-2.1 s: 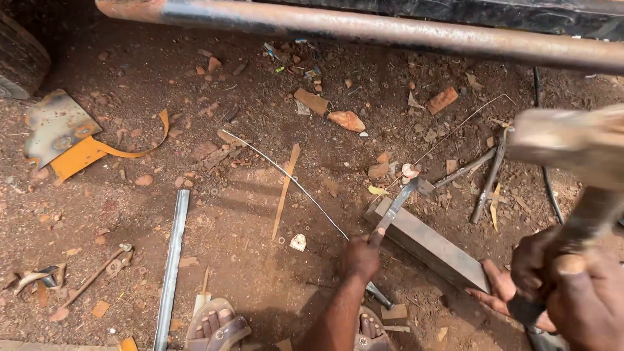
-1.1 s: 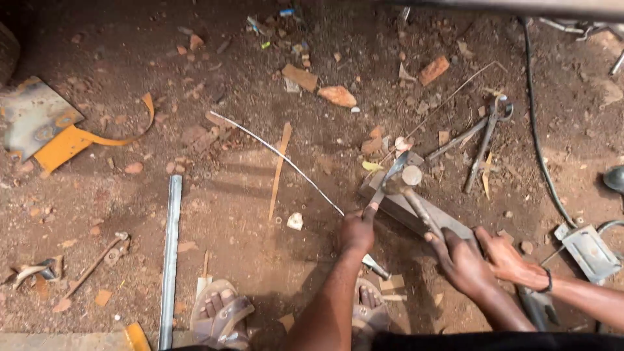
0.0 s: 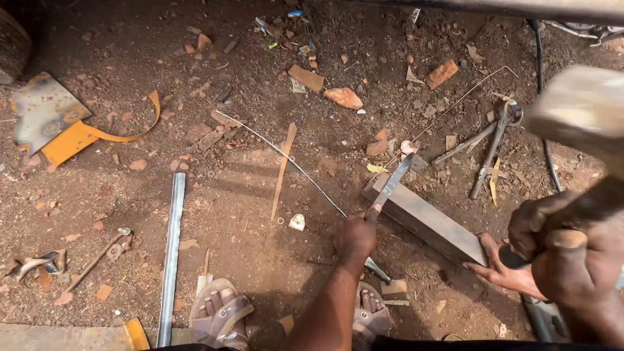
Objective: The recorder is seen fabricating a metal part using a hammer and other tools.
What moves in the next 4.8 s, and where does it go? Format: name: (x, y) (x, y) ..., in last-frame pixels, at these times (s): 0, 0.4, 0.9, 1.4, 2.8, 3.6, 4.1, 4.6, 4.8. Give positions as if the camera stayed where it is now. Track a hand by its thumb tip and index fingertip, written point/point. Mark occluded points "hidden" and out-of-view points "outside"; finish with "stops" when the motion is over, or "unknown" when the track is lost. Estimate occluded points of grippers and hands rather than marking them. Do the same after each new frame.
short sledge hammer: (590, 146) (404, 187) (523, 196) (400, 194) (479, 170) (400, 186) (433, 185) (436, 270) (435, 286)
curved flat metal strip: (390, 187) (377, 196) (388, 184) (379, 191) (387, 186) (374, 202) (383, 189) stops
left hand: (374, 209)/(375, 230) (375, 206)/(374, 224) (373, 207)/(374, 228) (368, 205)/(368, 220) (373, 211)/(372, 228) (373, 213)/(366, 229) (371, 209)/(368, 230) (364, 200)/(359, 213) (380, 151)/(373, 158)
right hand: (532, 227)/(515, 240) (431, 242)/(439, 254) (476, 233)/(469, 231) (417, 238)/(425, 240) (454, 222)/(471, 187) (468, 255)/(478, 232) (456, 250)/(462, 219) (463, 263)/(474, 243) (461, 268)/(473, 246)

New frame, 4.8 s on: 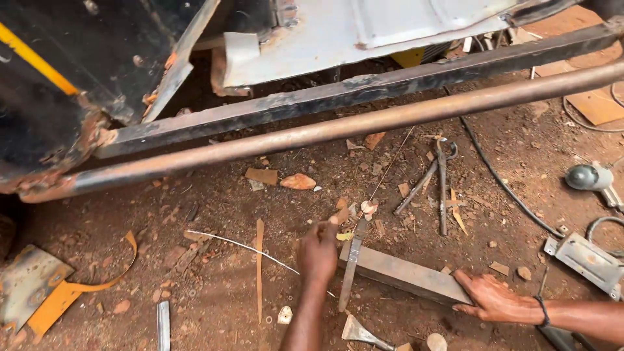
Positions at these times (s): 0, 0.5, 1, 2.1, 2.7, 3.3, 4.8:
curved flat metal strip: (352, 260) (375, 227) (370, 286) (357, 265) (350, 262) (324, 241) (439, 278)
left hand: (335, 225)/(333, 231) (379, 237)/(372, 200) (346, 321)/(345, 310) (361, 309)/(365, 308) (346, 289)/(351, 303) (325, 266)/(326, 275) (434, 302)/(428, 301)
right hand: (458, 309)/(460, 282) (460, 320)/(450, 278) (464, 318)/(456, 279) (462, 318)/(453, 283) (458, 318)/(449, 285) (452, 313)/(442, 276) outside/(517, 344)

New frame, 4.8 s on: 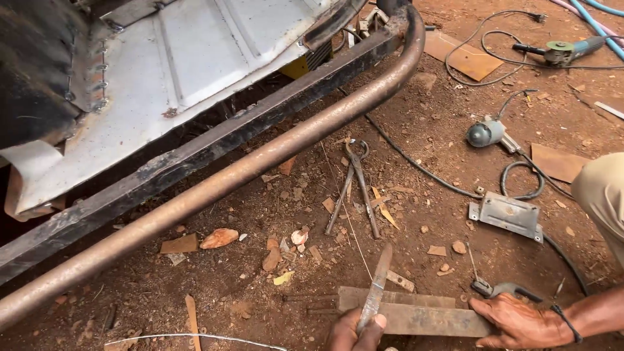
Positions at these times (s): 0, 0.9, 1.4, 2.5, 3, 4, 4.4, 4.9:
curved flat metal strip: (375, 291) (400, 270) (377, 256) (299, 254) (363, 279) (377, 274) (391, 277) (393, 280)
steel rail anvil block: (419, 316) (419, 316) (469, 305) (381, 277) (370, 269) (386, 279) (384, 275) (393, 280)
left hand: (377, 319)/(375, 316) (398, 296)/(399, 309) (381, 266)/(386, 277) (297, 300)/(301, 293) (359, 332)/(350, 333) (374, 310)/(329, 265) (365, 307)/(359, 300) (375, 311)/(395, 314)
right hand: (478, 342)/(480, 312) (532, 315)/(509, 328) outside/(572, 329) (387, 298)/(403, 274) (372, 293)/(387, 274) (400, 306)/(392, 274) (387, 301)/(394, 274) (408, 306)/(404, 272)

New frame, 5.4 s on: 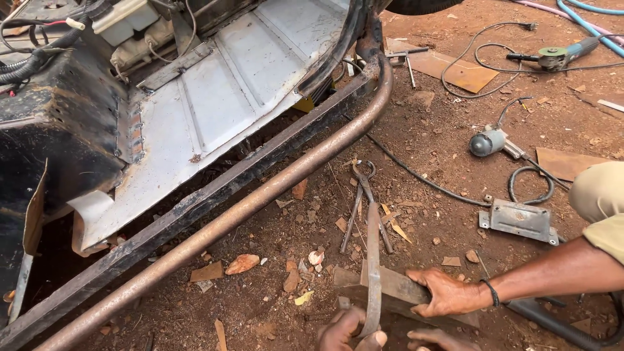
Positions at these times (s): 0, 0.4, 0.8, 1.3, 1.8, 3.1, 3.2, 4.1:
short sledge hammer: hidden hidden hidden (494, 312) (440, 286) (441, 275) (450, 277) (491, 310)
curved flat metal strip: (373, 273) (389, 282) (384, 271) (378, 267) (380, 274) (368, 272) (369, 276) (399, 293)
left hand: (375, 327)/(367, 321) (384, 328)/(379, 317) (381, 308)/(374, 316) (377, 307)/(333, 273) (375, 305)/(338, 273) (373, 311)/(338, 282) (374, 311)/(339, 281) (377, 311)/(368, 314)
right hand: (415, 312)/(412, 290) (413, 314)/(411, 290) (411, 309)/(412, 286) (411, 309)/(406, 286) (439, 310)/(423, 301) (465, 326)/(460, 316) (474, 326)/(465, 317) (424, 309)/(414, 293)

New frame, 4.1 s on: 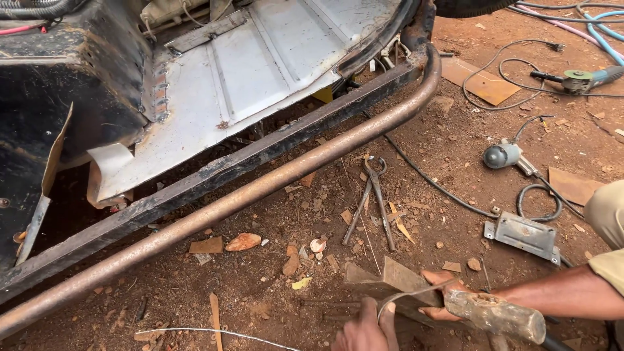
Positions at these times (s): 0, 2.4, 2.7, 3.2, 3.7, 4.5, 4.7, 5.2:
short sledge hammer: (494, 320) hidden hidden hidden (389, 240) (366, 256) (369, 239) (370, 232)
curved flat metal strip: (409, 292) hidden hidden hidden (326, 296) (334, 302) stops

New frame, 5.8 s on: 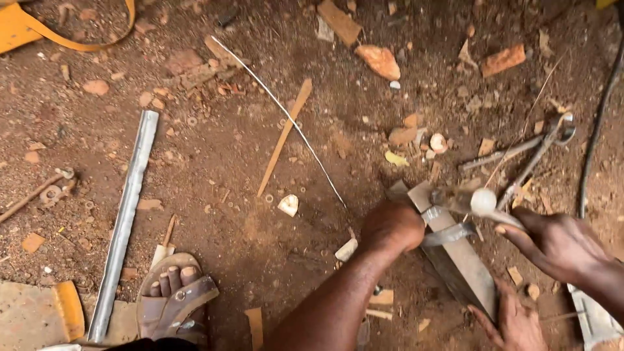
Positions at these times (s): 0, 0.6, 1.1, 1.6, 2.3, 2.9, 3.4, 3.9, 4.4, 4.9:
short sledge hammer: (480, 206) (526, 204) (530, 195) (497, 201) hidden hidden (545, 213) (500, 208) (472, 203) (502, 190)
curved flat metal strip: (432, 214) (444, 217) (442, 203) (440, 205) (438, 198) (442, 199) (438, 210) (429, 197) (431, 190) (435, 189)
left hand: (413, 240)/(412, 242) (418, 239)/(412, 238) (421, 219)/(411, 219) (420, 220)/(412, 217) (420, 222)/(414, 227) (424, 216)/(415, 216) (418, 213)/(415, 218) (413, 203)/(404, 219) (418, 195)/(410, 208) (416, 195)/(407, 204)
right hand: (512, 243)/(522, 236) (478, 309)/(511, 283) (477, 310)/(505, 279) (483, 318)/(512, 287) (487, 316)/(513, 280) (481, 310)/(507, 275) (541, 253)/(535, 259) (500, 259)/(525, 227) (470, 257)/(480, 225) (519, 242)/(540, 208)

